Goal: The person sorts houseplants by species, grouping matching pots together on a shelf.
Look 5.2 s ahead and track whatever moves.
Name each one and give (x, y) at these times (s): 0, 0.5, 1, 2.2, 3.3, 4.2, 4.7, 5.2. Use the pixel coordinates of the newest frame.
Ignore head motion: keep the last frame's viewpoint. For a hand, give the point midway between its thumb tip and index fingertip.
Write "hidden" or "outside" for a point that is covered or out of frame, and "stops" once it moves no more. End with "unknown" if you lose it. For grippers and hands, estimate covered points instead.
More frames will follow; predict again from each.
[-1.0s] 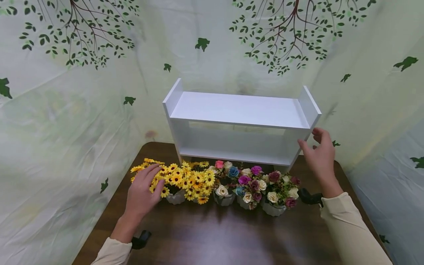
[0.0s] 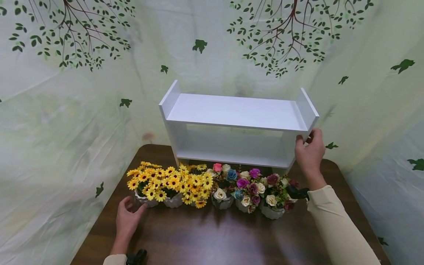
yellow daisies in white pot with rope trim: (145, 185) (145, 184) (143, 185) (152, 123) (259, 81) (294, 94) (303, 93) (299, 92)
left hand: (132, 200) (141, 186) (139, 190) (141, 127) (246, 87) (282, 97) (287, 96) (266, 103)
right hand: (298, 133) (296, 132) (295, 132) (294, 135) (294, 137) stops

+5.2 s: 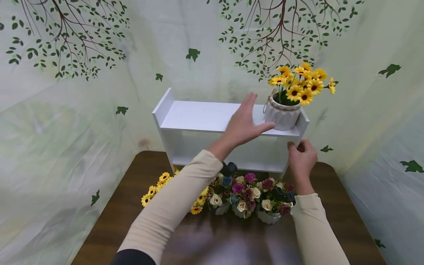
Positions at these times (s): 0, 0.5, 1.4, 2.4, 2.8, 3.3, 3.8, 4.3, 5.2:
yellow daisies in white ribbed pot: (158, 188) (158, 188) (158, 188) (164, 192) (163, 192) (150, 187) (139, 175) (148, 159) (193, 97)
left hand: (257, 108) (154, 149) (148, 208) (169, 200) (166, 200) (149, 194) (142, 183) (151, 168) (191, 108)

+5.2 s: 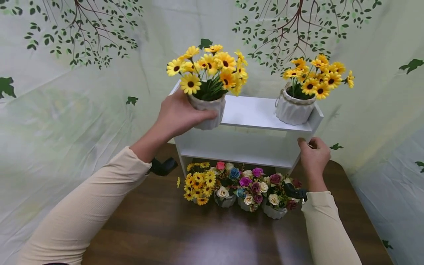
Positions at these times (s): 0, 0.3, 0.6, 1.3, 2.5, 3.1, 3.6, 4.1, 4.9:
yellow daisies in white ribbed pot: (208, 88) (223, 76) (233, 79) (252, 84) stops
left hand: (204, 100) (218, 88) (227, 89) (243, 94) (205, 131) (172, 206) (184, 197) (193, 188) (192, 191)
right hand: (295, 139) (295, 139) (295, 139) (295, 139) (301, 127) (300, 131) (302, 127) (301, 130) (301, 130)

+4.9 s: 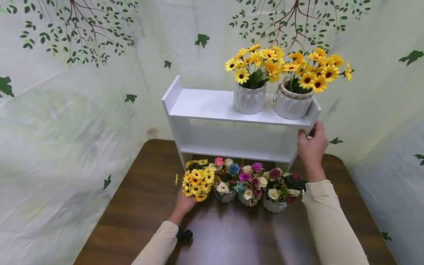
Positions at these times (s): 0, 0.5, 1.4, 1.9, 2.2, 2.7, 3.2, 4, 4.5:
yellow daisies in white ribbed pot: (198, 181) (192, 183) (169, 163) (160, 129) (164, 112) (175, 75) (192, 69) (196, 78) (197, 80)
left hand: (192, 187) (185, 188) (170, 168) (165, 135) (166, 120) (174, 86) (192, 80) (193, 86) (196, 86)

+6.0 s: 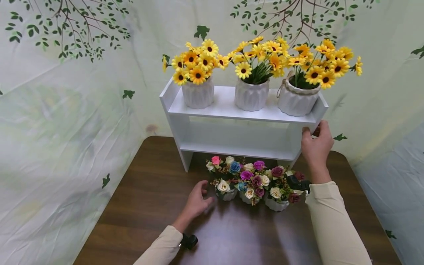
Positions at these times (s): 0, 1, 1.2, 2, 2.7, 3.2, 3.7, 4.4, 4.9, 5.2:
pot of pink, blue and cream roses: (225, 178) (225, 179) (225, 179) (217, 177) (204, 163) (230, 143) (253, 140) (264, 139) (267, 136) (270, 134)
left hand: (205, 190) (221, 185) (221, 184) (217, 189) (208, 175) (229, 155) (246, 157) (257, 147) (258, 138) (259, 135)

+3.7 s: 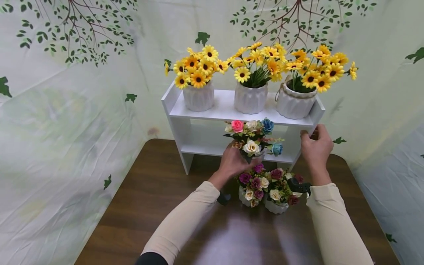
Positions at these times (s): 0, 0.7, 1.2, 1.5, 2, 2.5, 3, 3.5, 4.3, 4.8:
pot of pink, blue and cream roses: (252, 142) (263, 141) (267, 138) (269, 137) stops
pot of purple and cream roses: (252, 186) (252, 186) (252, 186) (252, 186) (252, 186) (252, 186) (252, 186) (249, 185) (227, 164) (229, 142)
left hand: (245, 159) (256, 149) (258, 140) (258, 137) (262, 136) (224, 172) (238, 192) (243, 193) (218, 175) (221, 155)

